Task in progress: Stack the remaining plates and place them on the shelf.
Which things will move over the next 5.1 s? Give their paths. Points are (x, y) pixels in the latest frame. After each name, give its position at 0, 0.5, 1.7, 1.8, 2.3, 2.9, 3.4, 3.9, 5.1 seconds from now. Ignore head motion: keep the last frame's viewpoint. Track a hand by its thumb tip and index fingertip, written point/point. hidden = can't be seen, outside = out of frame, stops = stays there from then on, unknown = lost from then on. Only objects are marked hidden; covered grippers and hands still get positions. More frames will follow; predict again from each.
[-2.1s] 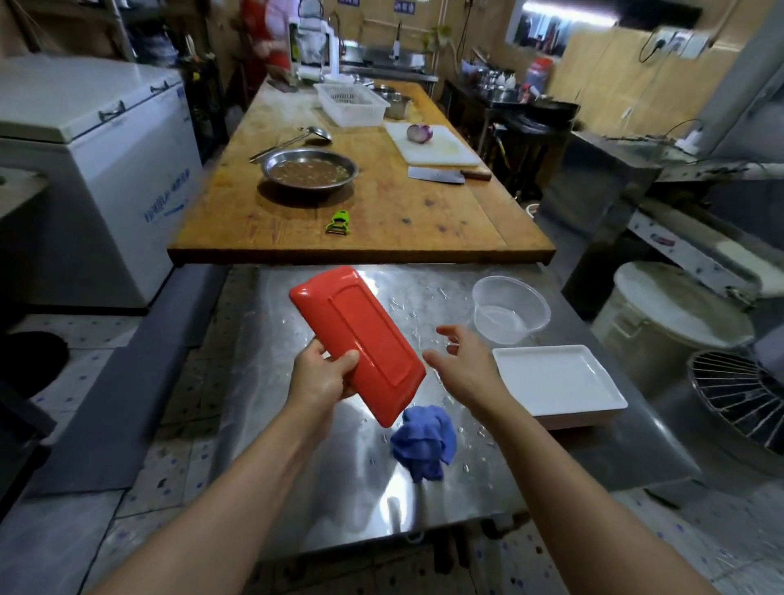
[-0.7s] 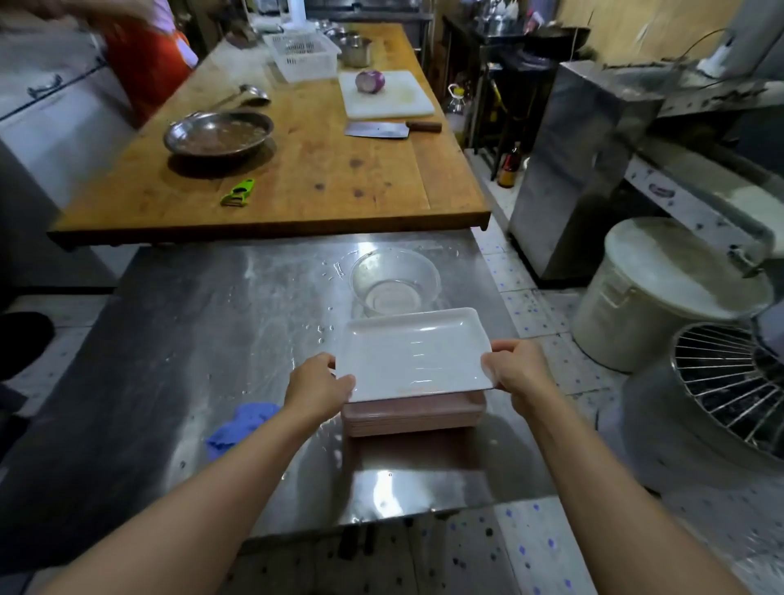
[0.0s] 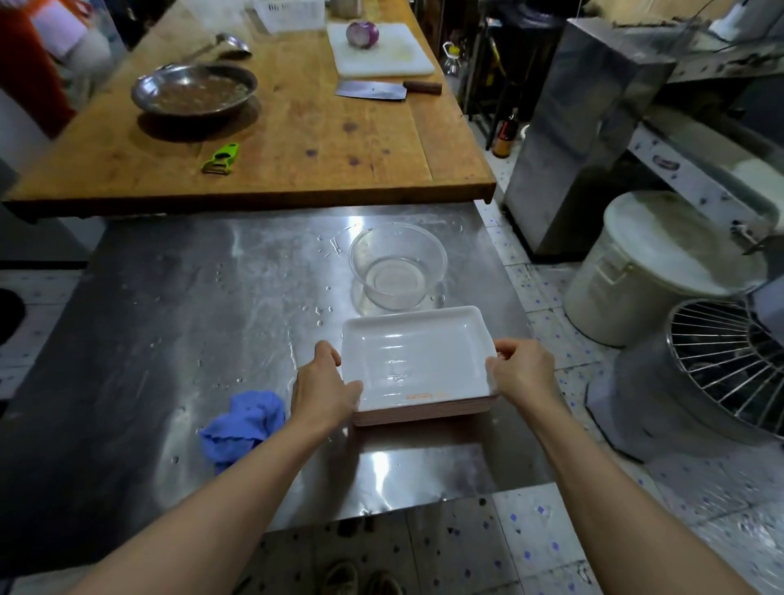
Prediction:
red and white rectangular plate: (418, 357) (418, 358) (416, 360) (416, 360) (400, 335) (281, 329) outside outside outside
stack of red and white rectangular plates: (420, 390) (420, 390) (420, 376) (420, 377) (408, 358) (295, 358) outside outside outside
left hand: (354, 380)/(334, 364) (369, 371)/(333, 353) (364, 359)/(361, 371) (363, 360)/(362, 370) (339, 340)/(350, 341) (196, 361)/(221, 362) outside outside outside
right hand: (495, 362)/(483, 352) (483, 350)/(514, 335) (454, 353)/(460, 358) (454, 353)/(460, 359) (444, 325)/(448, 326) (342, 300)/(355, 307) (10, 431)/(67, 427) outside outside

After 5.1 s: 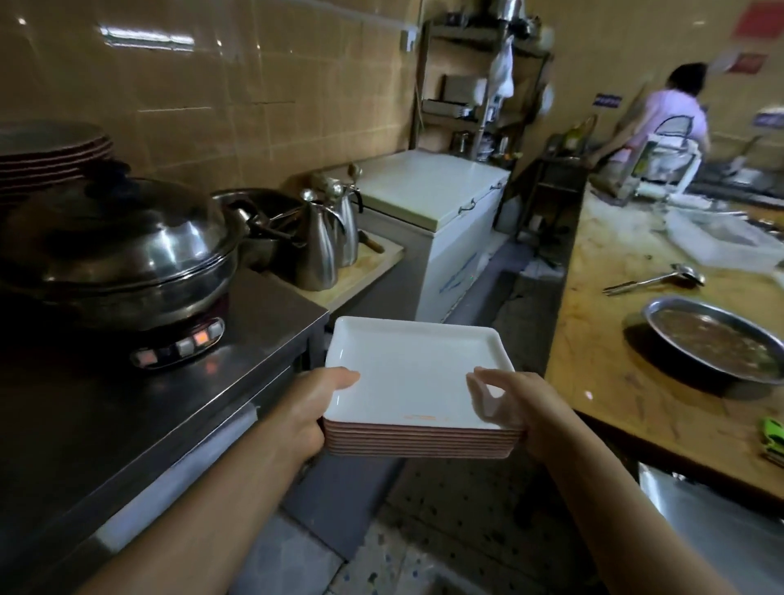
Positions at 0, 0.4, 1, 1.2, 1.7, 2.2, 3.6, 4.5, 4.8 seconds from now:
red and white rectangular plate: (419, 372) (452, 275) (491, 211) (492, 202) (497, 178) (519, 166) (544, 139) (539, 127) (535, 123)
stack of red and white rectangular plates: (419, 399) (450, 293) (490, 223) (491, 213) (495, 186) (518, 173) (544, 145) (539, 131) (535, 127)
left hand: (356, 380)/(367, 377) (407, 276)/(413, 276) (461, 210)/(466, 211) (465, 200)/(470, 201) (475, 173)/(478, 174) (500, 162)/(503, 163) (531, 138)/(533, 139) (527, 126)/(530, 127) (524, 123)/(526, 123)
right hand: (464, 377)/(476, 389) (494, 270)/(491, 287) (522, 212)/(527, 221) (521, 202)/(527, 212) (520, 179)/(525, 189) (540, 165)/(544, 173) (560, 139)/(561, 142) (552, 125)/(551, 127) (546, 121)/(545, 123)

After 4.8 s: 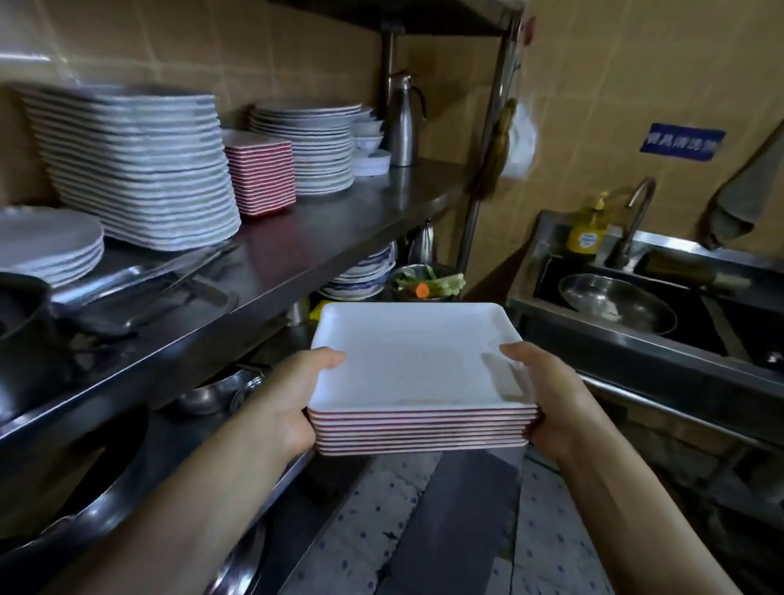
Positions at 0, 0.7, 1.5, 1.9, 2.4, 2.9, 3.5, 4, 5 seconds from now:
red and white rectangular plate: (419, 356) (375, 222) (337, 192) (333, 199) (332, 200) (346, 188) (334, 199) (338, 198) (343, 182)
stack of red and white rectangular plates: (421, 389) (381, 246) (344, 209) (340, 216) (339, 217) (353, 204) (342, 215) (350, 216) (355, 201)
left hand: (349, 357)/(359, 362) (333, 238)/(337, 241) (302, 202)/(308, 204) (299, 207)/(301, 211) (296, 211)/(301, 214) (313, 180)/(315, 182) (352, 196)/(332, 214) (322, 202)/(314, 208) (336, 203)/(328, 200)
right hand: (493, 344)/(486, 355) (422, 213)/(414, 216) (372, 187)/(371, 192) (366, 195)/(360, 199) (363, 197)/(362, 203) (355, 166)/(353, 164) (346, 186)/(339, 191) (369, 203)/(359, 200) (371, 193)/(354, 182)

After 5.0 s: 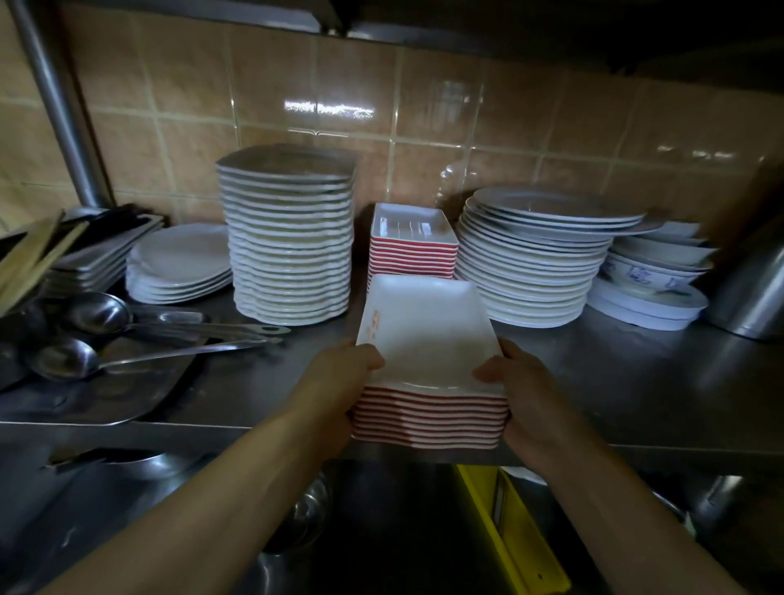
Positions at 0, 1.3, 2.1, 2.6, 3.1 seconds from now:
red and white rectangular plate: (426, 331) (429, 175) (425, 178) (420, 179) (420, 181)
stack of red and white rectangular plates: (428, 369) (427, 210) (424, 211) (419, 212) (419, 215)
left hand: (379, 359)/(385, 346) (392, 195)/(404, 189) (401, 188)/(411, 192) (383, 181)/(401, 185) (392, 187)/(399, 208)
right hand: (470, 370)/(454, 338) (460, 201)/(455, 191) (460, 203)/(452, 195) (448, 191)/(437, 192) (449, 191)/(437, 198)

